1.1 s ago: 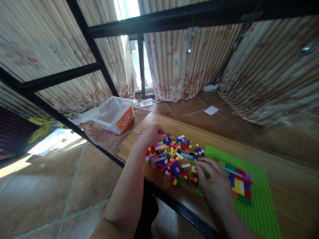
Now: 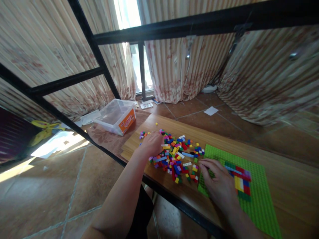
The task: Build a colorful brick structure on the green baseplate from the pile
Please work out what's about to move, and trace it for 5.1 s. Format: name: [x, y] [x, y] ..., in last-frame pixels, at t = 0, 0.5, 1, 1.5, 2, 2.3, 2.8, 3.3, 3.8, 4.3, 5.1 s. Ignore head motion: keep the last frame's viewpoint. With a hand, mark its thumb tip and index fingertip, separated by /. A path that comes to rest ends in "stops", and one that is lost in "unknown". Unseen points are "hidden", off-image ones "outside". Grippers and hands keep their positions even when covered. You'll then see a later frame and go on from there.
long white brick: hidden [204, 157] [200, 154] [203, 147] [204, 149] [203, 151] [201, 148] [207, 154] [230, 167] [229, 170] [232, 171]
small orange brick: hidden [208, 157] [206, 159] [200, 155] [201, 159] [201, 158] hidden hidden hidden hidden hidden
left hand: [160, 147]/[162, 147] [199, 161]/[197, 161] [197, 158]/[197, 160] [203, 153]/[204, 154] [204, 155]/[202, 158] [203, 158]/[202, 158] [203, 155]/[201, 152] [208, 156]/[206, 153] [221, 166]/[224, 169] stops
right hand: [201, 166]/[198, 164] [206, 159]/[203, 157] [205, 160]/[200, 158] [201, 161]/[198, 155] [200, 162]/[198, 158] [199, 162]/[197, 159] [198, 164]/[194, 162] [210, 162]/[204, 157] [237, 171]/[232, 169] [235, 174]/[230, 174] [242, 172]/[240, 174]

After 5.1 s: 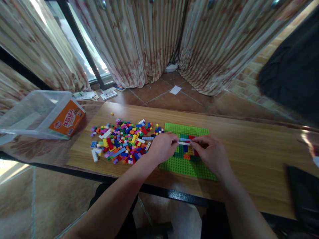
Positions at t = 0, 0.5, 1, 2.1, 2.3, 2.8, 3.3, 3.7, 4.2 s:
left hand: [178, 144]/[179, 146] [176, 143]/[178, 145] [174, 143]/[177, 145] [177, 140]/[177, 140] [177, 140]/[176, 141] [177, 140]/[176, 141] [166, 129]/[169, 133] [158, 123]/[161, 127] [154, 121]/[157, 125]
right hand: [192, 142]/[191, 143] [191, 142]/[191, 143] [191, 141]/[191, 143] [188, 141]/[190, 143] [188, 141]/[189, 143] [188, 141]/[190, 143] [201, 133]/[199, 137] [172, 150]/[169, 151] [155, 163]/[153, 157]

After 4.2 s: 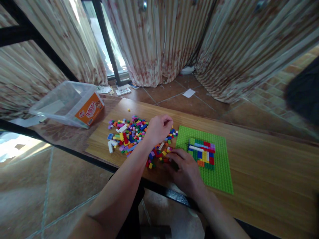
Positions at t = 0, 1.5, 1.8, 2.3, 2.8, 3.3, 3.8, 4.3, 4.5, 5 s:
long red brick: [126, 138] [126, 138] hidden hidden hidden hidden hidden hidden [175, 144] [182, 145]
left hand: [171, 122]/[173, 126] [171, 140]/[176, 136] [155, 129]/[161, 125] [149, 130]/[154, 126] [141, 126]/[147, 127] [128, 122]/[132, 122] [127, 136]/[121, 136] [151, 130]/[149, 129] [177, 139]/[176, 137] [186, 141]/[183, 138]
right hand: [166, 163]/[165, 157] [185, 151]/[180, 150] [183, 152]/[179, 151] [182, 153]/[178, 152] [180, 155]/[176, 154] [174, 157]/[170, 156] [172, 156]/[169, 155] [173, 153]/[169, 151] [176, 149]/[175, 144] [181, 147]/[181, 145]

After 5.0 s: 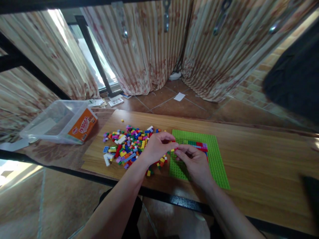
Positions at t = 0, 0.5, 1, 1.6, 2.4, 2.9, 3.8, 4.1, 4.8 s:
long red brick: [176, 149] [188, 140] [195, 142] [187, 151] [188, 151] [190, 152] stops
left hand: [179, 145]/[176, 142] [159, 138]/[162, 136] [139, 138]/[146, 132] [153, 135]/[158, 132] [182, 152]/[183, 153] [182, 150]/[182, 153] [184, 148]/[182, 152] stops
right hand: [175, 151]/[175, 149] [189, 144]/[188, 142] [200, 144]/[197, 144] [191, 150]/[188, 151] [192, 151]/[190, 152] [200, 149]/[199, 150] [198, 151]/[197, 152] stops

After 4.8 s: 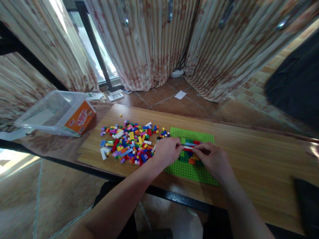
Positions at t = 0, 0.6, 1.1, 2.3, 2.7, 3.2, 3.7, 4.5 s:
yellow brick: [140, 141] [140, 141] [141, 141] [187, 143] stops
left hand: [182, 145]/[180, 148] [137, 133]/[142, 133] [137, 142]/[142, 140] [186, 142]/[188, 145] [178, 141]/[181, 145] [178, 141]/[181, 145] [179, 141]/[181, 145] [186, 142]/[179, 141]
right hand: [193, 149]/[193, 150] [195, 145]/[195, 147] [193, 146]/[193, 147] [192, 144]/[188, 145] [190, 144]/[187, 146] [188, 144]/[185, 146] [192, 143]/[189, 143] [200, 142]/[195, 141]

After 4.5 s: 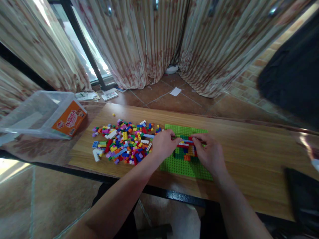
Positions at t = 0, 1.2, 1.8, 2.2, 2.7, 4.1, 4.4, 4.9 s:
left hand: [181, 139]/[175, 139] [176, 138]/[177, 141] [175, 140]/[177, 140] [175, 140]/[177, 140] [175, 141]/[176, 140] [173, 135]/[175, 139] [160, 122]/[162, 125] [159, 122]/[161, 125]
right hand: [195, 139]/[190, 138] [189, 140]/[189, 135] [186, 141]/[185, 136] [185, 141]/[184, 137] [185, 141]/[183, 138] [196, 133]/[193, 133] [188, 138]/[186, 138] [164, 152]/[159, 147]

